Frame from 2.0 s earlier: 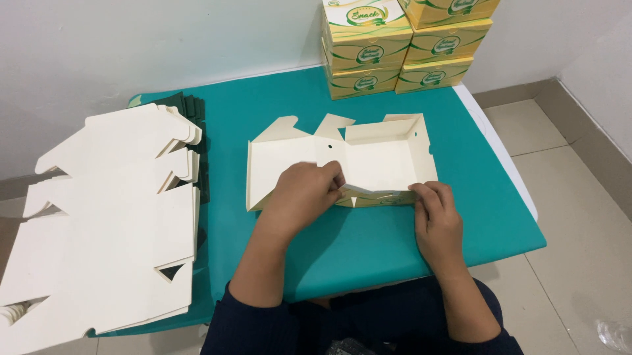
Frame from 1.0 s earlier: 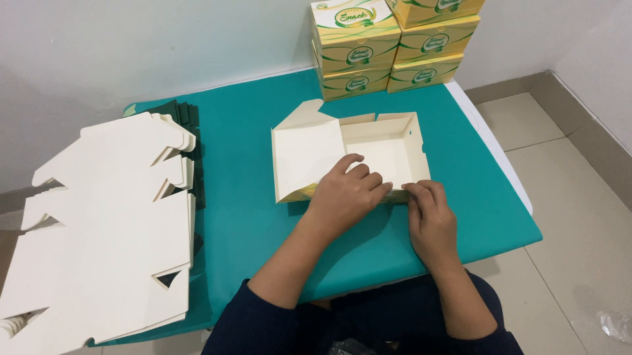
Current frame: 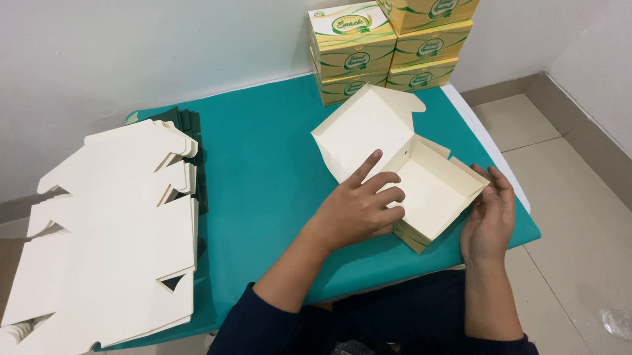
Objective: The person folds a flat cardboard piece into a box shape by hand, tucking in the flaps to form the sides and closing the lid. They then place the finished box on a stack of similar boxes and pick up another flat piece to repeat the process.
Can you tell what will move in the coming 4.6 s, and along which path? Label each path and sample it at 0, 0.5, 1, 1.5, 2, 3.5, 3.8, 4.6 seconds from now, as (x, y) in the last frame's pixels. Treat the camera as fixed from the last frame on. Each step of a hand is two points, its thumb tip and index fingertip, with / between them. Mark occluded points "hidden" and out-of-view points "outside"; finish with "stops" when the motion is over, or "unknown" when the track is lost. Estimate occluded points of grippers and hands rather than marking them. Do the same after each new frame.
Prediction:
yellow and white cardboard snack box: (400, 166) (421, 169) (427, 155) (417, 150) (405, 147) stops
left hand: (394, 205)/(393, 210) (363, 167)/(375, 162) (383, 210)/(383, 197) (377, 207)/(378, 190) (363, 205)/(363, 196) (370, 198)/(368, 189) (377, 198)/(372, 189) (360, 186)/(360, 185)
right hand: (488, 191)/(492, 169) (453, 247)/(439, 231) (413, 208)/(421, 197) (407, 191)/(411, 174) (399, 194)/(399, 187) (403, 190)/(387, 175) stops

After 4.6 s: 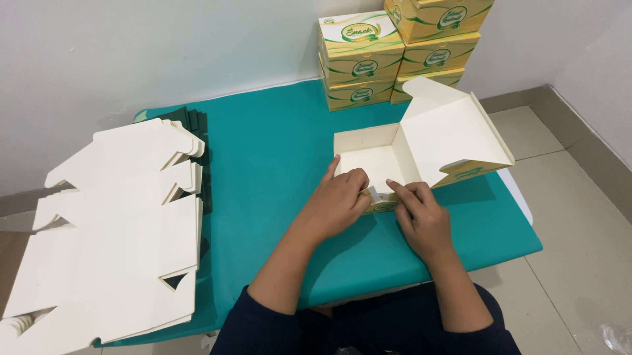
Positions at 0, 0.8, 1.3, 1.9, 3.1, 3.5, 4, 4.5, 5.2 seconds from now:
yellow and white cardboard snack box: (411, 155) (411, 154) (380, 174) (374, 164) (376, 177) stops
left hand: (364, 193)/(364, 192) (382, 207)/(377, 197) (309, 141)/(323, 135) (318, 144)/(333, 133) (339, 160)/(338, 132) (342, 166)/(336, 131) (344, 164)/(336, 129) (334, 161)/(327, 157) (327, 162)/(331, 157)
right hand: (403, 198)/(388, 184) (400, 198)/(388, 187) (421, 198)/(408, 195) (427, 162)/(411, 148) (419, 174)/(418, 145) (416, 183)/(418, 151) (418, 182)/(418, 153) stops

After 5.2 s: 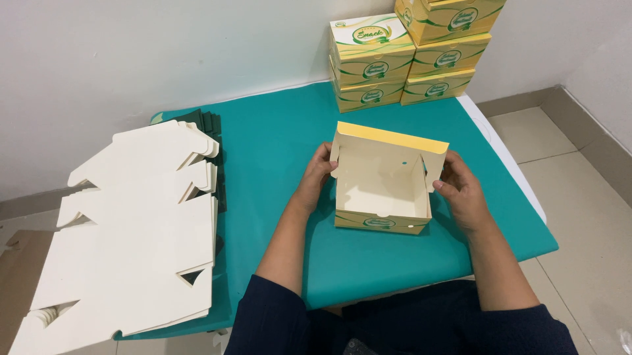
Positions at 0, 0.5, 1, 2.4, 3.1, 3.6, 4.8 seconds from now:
left hand: (338, 163)/(342, 158) (339, 162)/(346, 157) (347, 162)/(345, 158) (343, 163)/(340, 157) (344, 177)/(338, 163) (344, 173)/(340, 161) (333, 158)/(333, 147)
right hand: (432, 181)/(429, 152) (432, 182)/(432, 153) (433, 181)/(432, 153) (440, 172)/(441, 148) stops

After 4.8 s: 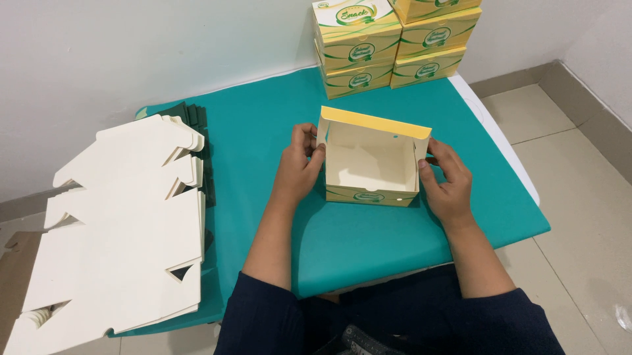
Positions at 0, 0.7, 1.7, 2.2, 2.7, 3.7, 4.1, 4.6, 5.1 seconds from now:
yellow and white cardboard snack box: (372, 160) (373, 161) (377, 165) (384, 165) (378, 153) (377, 152) (380, 152) (374, 142) (364, 40)
left hand: (318, 147)/(317, 136) (318, 150)/(319, 136) (317, 141)/(334, 134) (337, 147)/(333, 123) (343, 149)/(329, 119) (364, 175)/(333, 120) (365, 176)/(330, 121) (323, 136)/(319, 118) (296, 136)/(316, 126)
right hand: (425, 161)/(427, 137) (424, 162)/(428, 136) (439, 160)/(427, 131) (438, 174)/(429, 136) (431, 158)/(421, 147) (421, 161)/(410, 153) (413, 178)/(411, 155) (414, 162)/(416, 154) (409, 53)/(416, 41)

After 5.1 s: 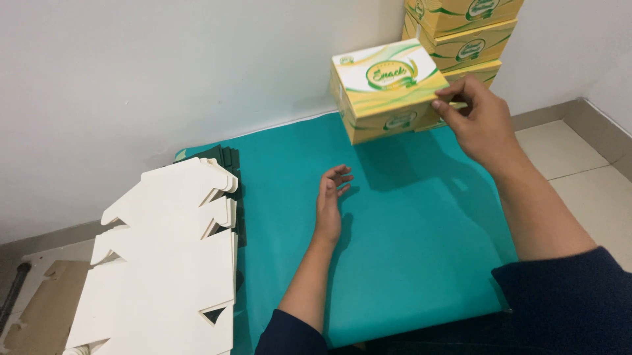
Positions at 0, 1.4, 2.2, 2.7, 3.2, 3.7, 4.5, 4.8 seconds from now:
yellow and white cardboard snack box: (389, 89) (381, 77) stops
flat die-cut cardboard box blank: (163, 260) (163, 260) (163, 260) (164, 272) (153, 273) (80, 214) (390, 250) (386, 237)
left hand: (327, 179)/(344, 169) (351, 181)/(366, 182) outside/(235, 302) outside/(162, 349) outside/(155, 329) outside outside outside/(417, 308)
right hand: (435, 105)/(441, 95) (356, 163)/(343, 136) (395, 268)/(409, 238) (389, 268)/(400, 235) (390, 270)/(397, 237) (388, 270)/(397, 244) (468, 331)/(469, 331) (439, 271)/(431, 266)

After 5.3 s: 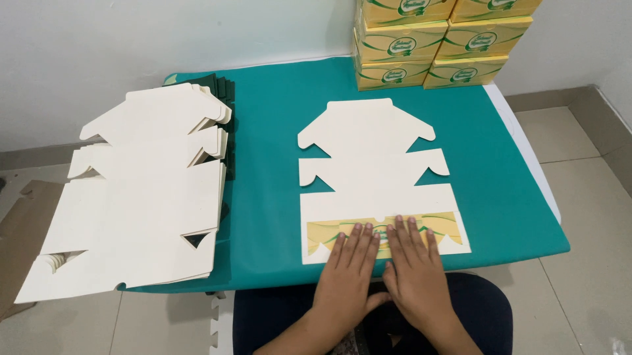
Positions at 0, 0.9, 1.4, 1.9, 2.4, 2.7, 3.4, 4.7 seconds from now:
flat die-cut cardboard box blank: (375, 181) (373, 185) (371, 185) (374, 185) (373, 184) (373, 185) (376, 185) (372, 196)
left hand: (392, 296)/(379, 234) (370, 274)/(373, 240) (385, 294)/(372, 239) (380, 279)/(372, 239) (381, 284)/(373, 239) (384, 288)/(374, 241) (400, 287)/(374, 232) (409, 301)/(375, 237)
right hand: (387, 262)/(387, 227) (373, 269)/(374, 238) (428, 272)/(431, 230) (387, 272)/(393, 236) (395, 270)/(385, 238) (412, 263)/(401, 233) (402, 174)/(384, 159) (405, 245)/(396, 243)

